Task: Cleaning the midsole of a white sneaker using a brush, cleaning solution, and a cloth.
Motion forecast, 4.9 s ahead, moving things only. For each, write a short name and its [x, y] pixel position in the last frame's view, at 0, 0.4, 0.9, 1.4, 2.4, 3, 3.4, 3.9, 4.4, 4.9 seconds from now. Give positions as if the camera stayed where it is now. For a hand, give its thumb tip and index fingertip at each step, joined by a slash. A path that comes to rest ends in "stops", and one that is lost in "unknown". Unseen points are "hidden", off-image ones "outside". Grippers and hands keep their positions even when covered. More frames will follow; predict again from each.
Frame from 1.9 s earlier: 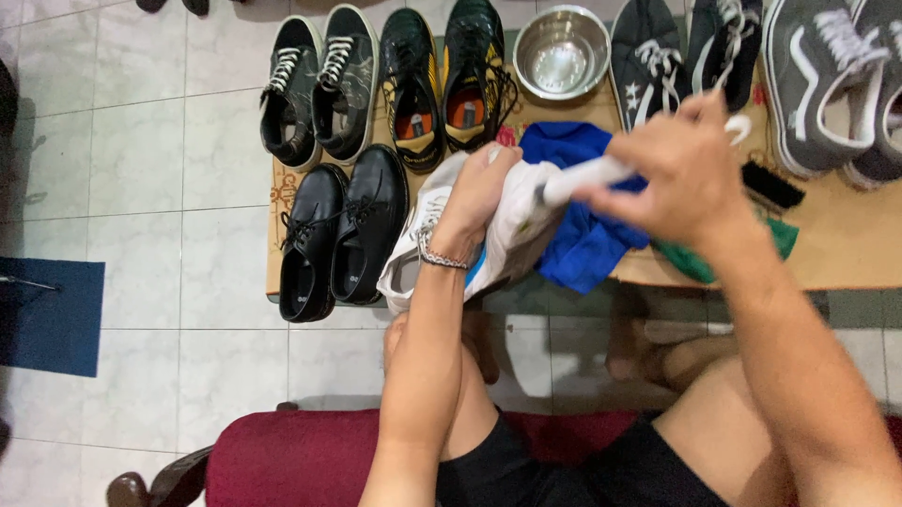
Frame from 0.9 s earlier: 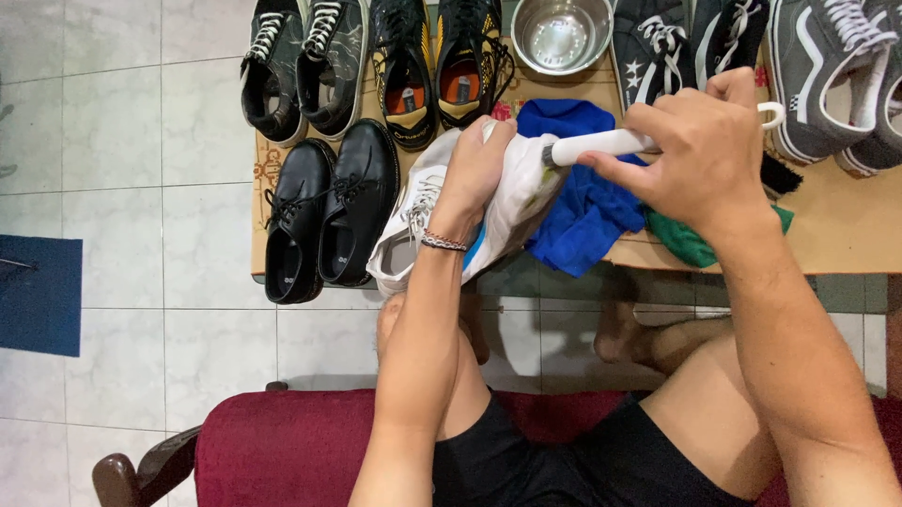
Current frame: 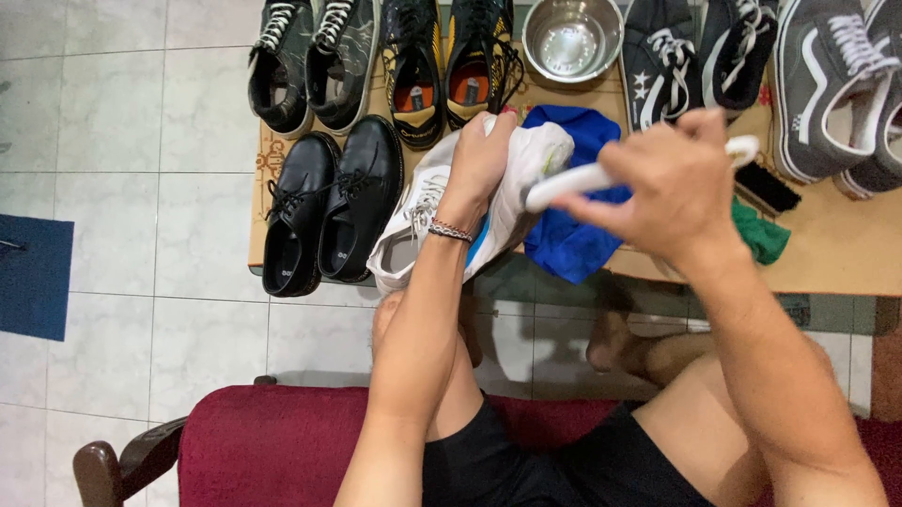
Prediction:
white sneaker with blue midsole: [512, 193] [511, 190] [512, 190] [510, 197] [503, 211] [503, 208] [496, 207] [507, 219] [501, 226] [515, 233]
white long-handled brush: hidden hidden hidden hidden hidden hidden [621, 178] [620, 254] [572, 308] [572, 308]
left hand: [510, 113]/[504, 136] [508, 114]/[506, 132] [506, 115]/[499, 135] [507, 121]/[505, 133] [508, 126]/[507, 142] [513, 125]/[507, 141] [491, 124]/[484, 147] [486, 169]/[484, 163] [464, 175]/[472, 178] [489, 184]/[497, 203]
right hand: [552, 194]/[615, 183] [562, 181]/[627, 166] [539, 209]/[608, 191] [535, 213]/[595, 190] [567, 174]/[622, 174] [609, 130]/[632, 148] [615, 195]/[611, 170] [567, 237]/[566, 213] [605, 213]/[648, 180] [628, 190]/[618, 186]

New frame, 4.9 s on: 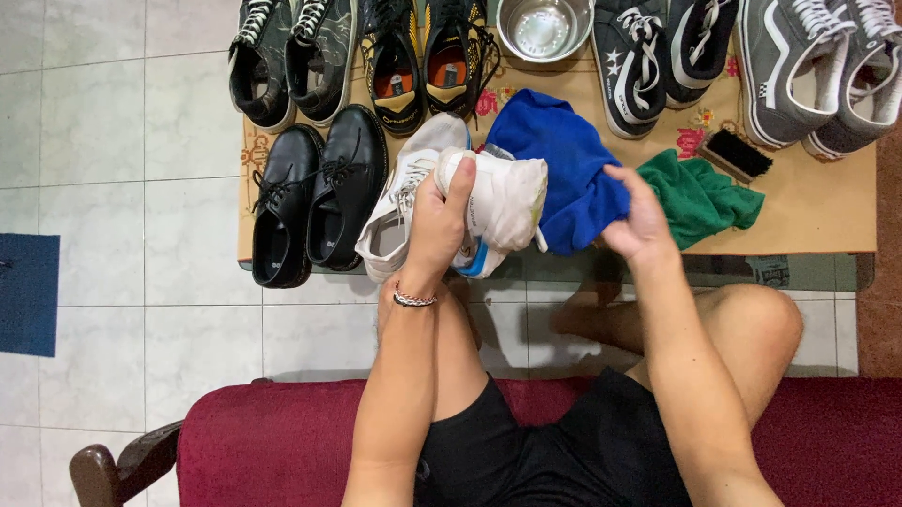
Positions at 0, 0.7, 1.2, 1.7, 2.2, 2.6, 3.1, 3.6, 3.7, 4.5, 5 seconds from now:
white sneaker with blue midsole: [496, 206] [505, 211] [519, 231] [547, 254] [538, 259] [531, 277] [518, 295] [518, 276] [523, 268] [521, 264] [519, 253]
blue cloth: [561, 169] [604, 188] [640, 250] [646, 262] [628, 234] [617, 255] [596, 310] [618, 311] [674, 309] [547, 279] [609, 347]
left hand: [468, 158]/[477, 178] [477, 164]/[483, 186] [502, 176]/[496, 203] [525, 191]/[514, 225] [523, 186]/[518, 221] [532, 188]/[532, 223] [554, 188]/[549, 217] [515, 169]/[528, 196] [497, 166]/[515, 185] [475, 168]/[500, 178] [452, 165]/[484, 168]
right hand: [604, 165]/[595, 161] [668, 154]/[649, 155] [745, 217]/[679, 147] [670, 211]/[630, 162] [661, 218]/[648, 182] [645, 265]/[631, 246] [630, 330]/[576, 293] [668, 332]/[614, 314] [754, 306]/[693, 283] [542, 269]/[536, 266] [624, 269]/[601, 284]

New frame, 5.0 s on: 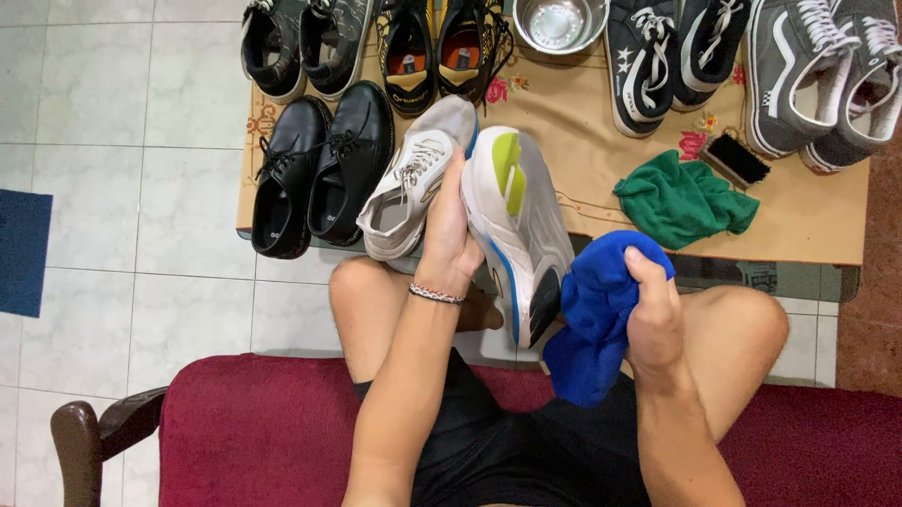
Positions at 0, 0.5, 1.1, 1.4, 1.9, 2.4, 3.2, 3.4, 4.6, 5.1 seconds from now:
white sneaker with blue midsole: [519, 234] [518, 248] [529, 260] [530, 257] [520, 236] [530, 236] [480, 249] [463, 256] [526, 276] [542, 263]
blue cloth: [603, 310] [613, 281] [598, 230] [604, 235] [579, 253] [610, 228] [577, 250] [580, 261] [579, 255] [489, 340]
left hand: [459, 141]/[490, 147] [479, 161]/[511, 177] [503, 204]/[513, 227] [507, 210]/[521, 228] [498, 185]/[508, 198] [532, 185]/[527, 201] [520, 204]/[509, 224] [526, 224]/[512, 244] [560, 276]/[527, 273] [567, 345]/[543, 321]
right hand: [619, 253]/[596, 267] [634, 252]/[629, 217] [592, 237]/[588, 231] [587, 244]/[593, 241] [564, 270]/[561, 259] [592, 237]/[594, 224] [567, 239]/[562, 229] [569, 243]/[561, 249] [559, 244]/[554, 246] [571, 228]/[516, 221]

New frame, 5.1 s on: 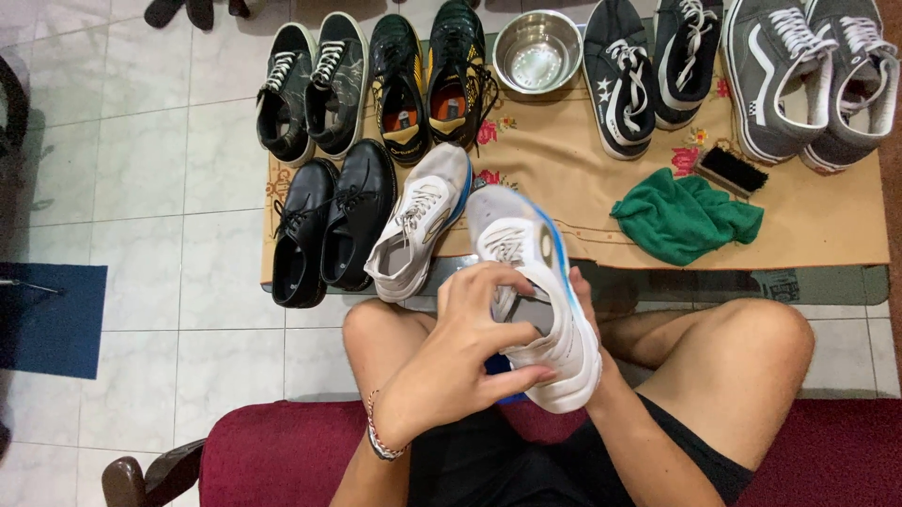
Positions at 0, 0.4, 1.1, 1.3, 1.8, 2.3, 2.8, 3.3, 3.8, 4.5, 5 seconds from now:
white sneaker with blue midsole: [536, 293] [587, 245] [580, 235] [585, 237] [556, 231] [544, 211] [540, 213] [534, 213] [538, 228] [555, 234] [540, 228]
blue cloth: [499, 372] [516, 359] [552, 332] [635, 264] [592, 292] [566, 267] [607, 233] [533, 302] [571, 264] [542, 265] [510, 319]
left hand: [554, 374]/[530, 352] [528, 326]/[483, 261] [630, 460]/[664, 457] [530, 315]/[503, 281] [524, 282]/[479, 256] [509, 257]/[475, 237] [509, 269]/[458, 235] [490, 258]/[456, 237] [484, 266]/[461, 243] [499, 278]/[485, 261] [477, 276]/[468, 263]
right hand: [567, 255]/[515, 253] [633, 264]/[598, 217] [624, 247]/[594, 209] [622, 255]/[598, 218] [585, 270]/[617, 230] [557, 276]/[572, 268] [600, 243]/[615, 240] [527, 325]/[519, 307] [572, 254]/[581, 224] [535, 273]/[544, 230] [511, 347]/[506, 306]

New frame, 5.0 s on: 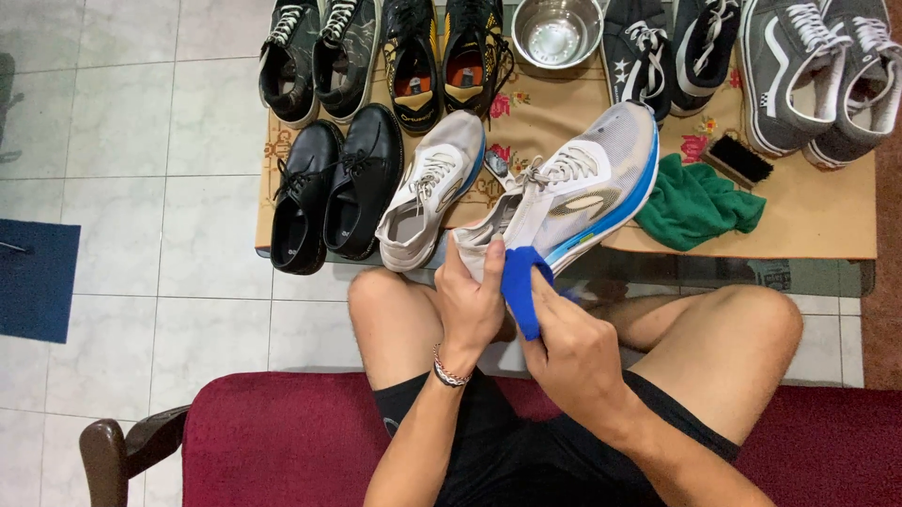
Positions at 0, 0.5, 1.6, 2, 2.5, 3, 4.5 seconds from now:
white sneaker with blue midsole: [561, 197] [571, 206] [572, 199] [569, 210] [572, 191] [568, 138] [589, 94]
blue cloth: [524, 287] [557, 240] [554, 244] [572, 242] [580, 219] [614, 145] [617, 97]
left hand: [495, 242]/[483, 231] [505, 249]/[492, 241] [498, 252]/[487, 232] [531, 267]/[487, 231] [531, 238]/[489, 211] [528, 184]/[488, 162] [547, 140]/[516, 124]
right hand: [525, 316]/[521, 275] [551, 249]/[560, 204] [546, 279]/[560, 232] [561, 248]/[561, 219] [569, 238]/[583, 209] [610, 143]/[625, 112] [606, 107]/[613, 87]

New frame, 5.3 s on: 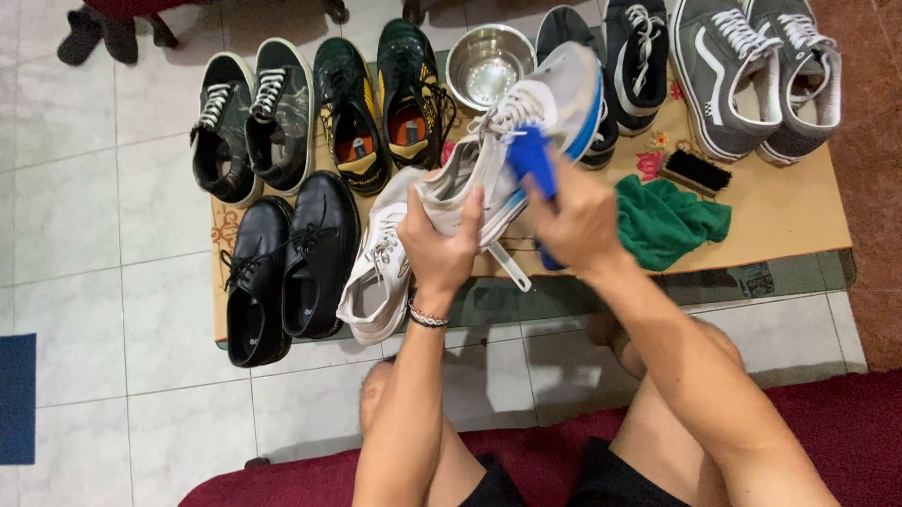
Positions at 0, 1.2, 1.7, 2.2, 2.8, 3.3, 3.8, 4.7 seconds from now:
blue cloth: [533, 166] [517, 181] [545, 173] [520, 172] [550, 158] [526, 176] [540, 157] [548, 181]
left hand: [480, 190]/[446, 175] [495, 175]/[465, 169] [487, 173]/[461, 171] [486, 172]/[459, 170] [488, 176]/[457, 175] [486, 174]/[461, 177] [501, 177]/[466, 173] [493, 176]/[460, 174]
right hand: [521, 180]/[532, 152] [509, 208]/[519, 171] [539, 161]/[551, 137] [506, 195]/[514, 174] [545, 154]/[551, 136] [523, 184]/[526, 158] [535, 182]/[545, 152] [549, 160]/[550, 124]

